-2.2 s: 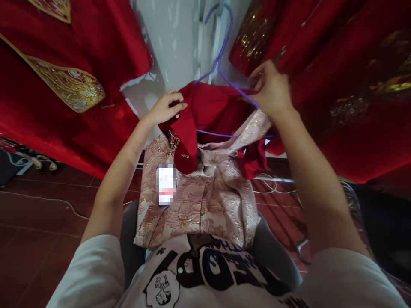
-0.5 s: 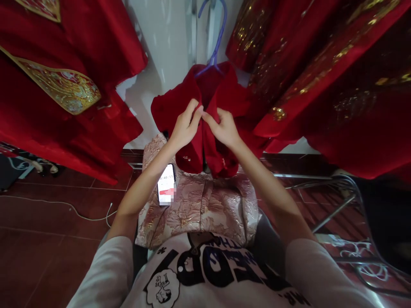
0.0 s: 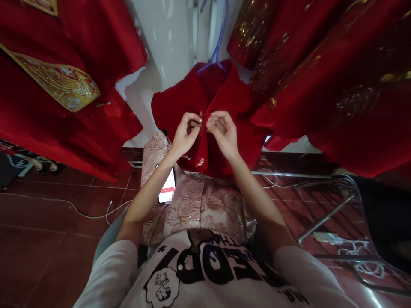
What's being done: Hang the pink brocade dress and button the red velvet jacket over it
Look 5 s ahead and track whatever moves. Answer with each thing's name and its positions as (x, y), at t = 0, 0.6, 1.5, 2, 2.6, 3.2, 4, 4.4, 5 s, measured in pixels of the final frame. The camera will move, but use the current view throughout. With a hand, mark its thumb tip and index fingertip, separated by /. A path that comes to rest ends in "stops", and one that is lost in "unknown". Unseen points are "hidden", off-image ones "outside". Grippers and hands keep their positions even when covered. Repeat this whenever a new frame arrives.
left hand: (199, 122)/(199, 121) (202, 132)/(205, 130) (202, 132)/(203, 133) (204, 128)/(205, 131) (195, 129)/(202, 127) (181, 137)/(184, 136) (186, 138)/(186, 133) (184, 138)/(185, 135) (184, 163)/(189, 156)
right hand: (206, 123)/(209, 118) (208, 127)/(214, 126) (204, 130)/(208, 124) (205, 126)/(207, 118) (221, 145)/(221, 124) (218, 154)/(223, 133) (190, 136)/(188, 129) (189, 135)/(188, 130) (202, 149)/(202, 149)

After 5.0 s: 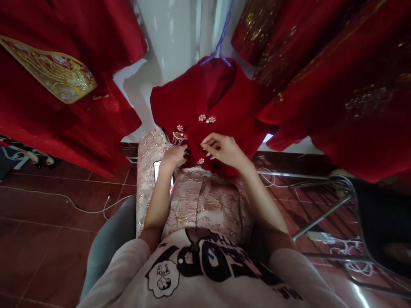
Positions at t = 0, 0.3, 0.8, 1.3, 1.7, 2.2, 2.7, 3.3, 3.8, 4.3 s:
left hand: (183, 161)/(188, 154) (177, 159)/(185, 157) (182, 158)/(186, 159) (184, 160)/(181, 161) (179, 159)/(184, 161) (182, 159)/(181, 158) (186, 160)/(185, 153) (190, 150)/(189, 150) (180, 129)/(185, 129) (183, 130)/(183, 133)
right hand: (202, 147)/(202, 147) (203, 161)/(201, 160) (198, 166)/(202, 161) (191, 156)/(193, 155) (191, 156)/(191, 156) (190, 157)/(189, 154) (213, 137)/(217, 138) (217, 135)/(220, 136) (216, 137)/(220, 137) (215, 138)/(218, 139)

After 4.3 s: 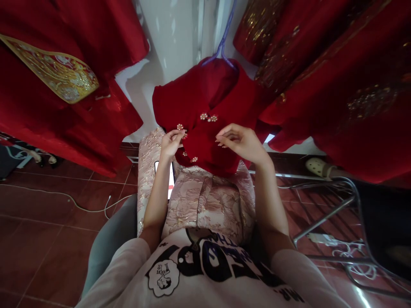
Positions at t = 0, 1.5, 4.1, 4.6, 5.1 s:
red velvet jacket: (209, 114) (212, 114) (205, 112) (202, 115) (204, 127)
pink brocade dress: (200, 197) (200, 197) (205, 182) stops
left hand: (184, 130)/(184, 133) (207, 118)/(209, 120) (162, 85)/(167, 99) (153, 99)/(159, 112) (186, 126)/(183, 134)
right hand: (216, 138)/(219, 138) (222, 135)/(225, 137) (274, 93)/(273, 99) (275, 93)/(271, 95) (268, 128)/(267, 129)

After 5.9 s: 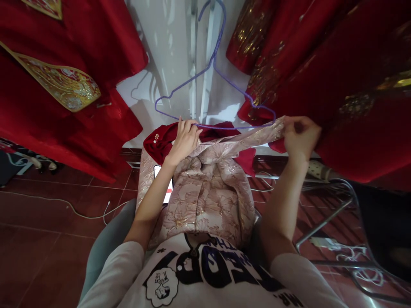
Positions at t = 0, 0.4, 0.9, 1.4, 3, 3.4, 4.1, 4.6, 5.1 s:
red velvet jacket: (205, 133) (205, 133) (205, 133) (205, 133) hidden (193, 125) (198, 116) (206, 111) (209, 115)
pink brocade dress: (203, 187) (204, 187) (203, 187) (200, 186) (197, 188) (197, 190) (198, 201) stops
left hand: (200, 130)/(199, 131) (200, 131)/(200, 133) (156, 108)/(160, 114) (134, 109)/(141, 116) unknown
right hand: (287, 123)/(282, 122) (283, 112)/(278, 112) (253, 95)/(251, 99) (253, 94)/(252, 100) (249, 97)/(251, 107) (245, 93)/(250, 110) (216, 117)/(216, 110) (268, 93)/(260, 83) (276, 125)/(289, 116)

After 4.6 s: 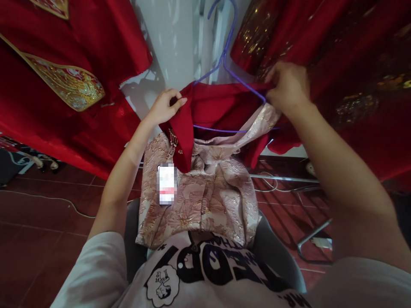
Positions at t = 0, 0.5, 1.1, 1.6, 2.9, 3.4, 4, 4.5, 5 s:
red velvet jacket: (213, 111) (216, 115) (214, 118) (209, 121) (211, 119) (212, 119) (212, 119) (211, 120) (213, 116)
left hand: (190, 100)/(179, 103) (190, 103)/(178, 106) (188, 103)/(178, 106) (219, 103)/(209, 110) (212, 127)/(209, 127) (208, 125)/(209, 129) (208, 128)/(211, 132) (190, 130)/(194, 128) (183, 139)/(185, 135)
right hand: (275, 93)/(267, 84) (282, 125)/(297, 117) (203, 127)/(220, 124) (198, 115)/(213, 118) (217, 123)/(213, 117) (213, 126)/(212, 116) (212, 128)/(210, 121) (217, 152)/(222, 138) (245, 162)/(251, 143)

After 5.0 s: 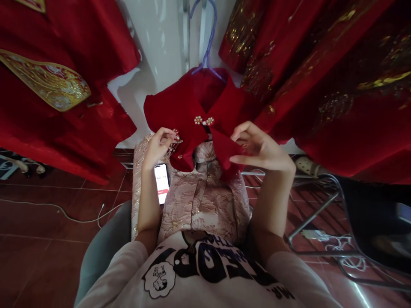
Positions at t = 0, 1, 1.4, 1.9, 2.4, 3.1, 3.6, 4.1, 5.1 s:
left hand: (172, 139)/(174, 135) (176, 139)/(178, 135) (176, 140)/(174, 136) (176, 158)/(182, 152) (180, 154)/(179, 151) (182, 152)/(183, 146) (184, 153)/(182, 150) (179, 156)/(181, 152) (183, 157)/(185, 156)
right hand: (230, 161)/(236, 141) (183, 136)/(182, 134) (184, 137)/(183, 138) (197, 155)/(195, 156) (190, 166)/(190, 163) (200, 158)/(206, 153) (198, 160)/(204, 154) (183, 158)/(191, 153) (186, 155)/(190, 152)

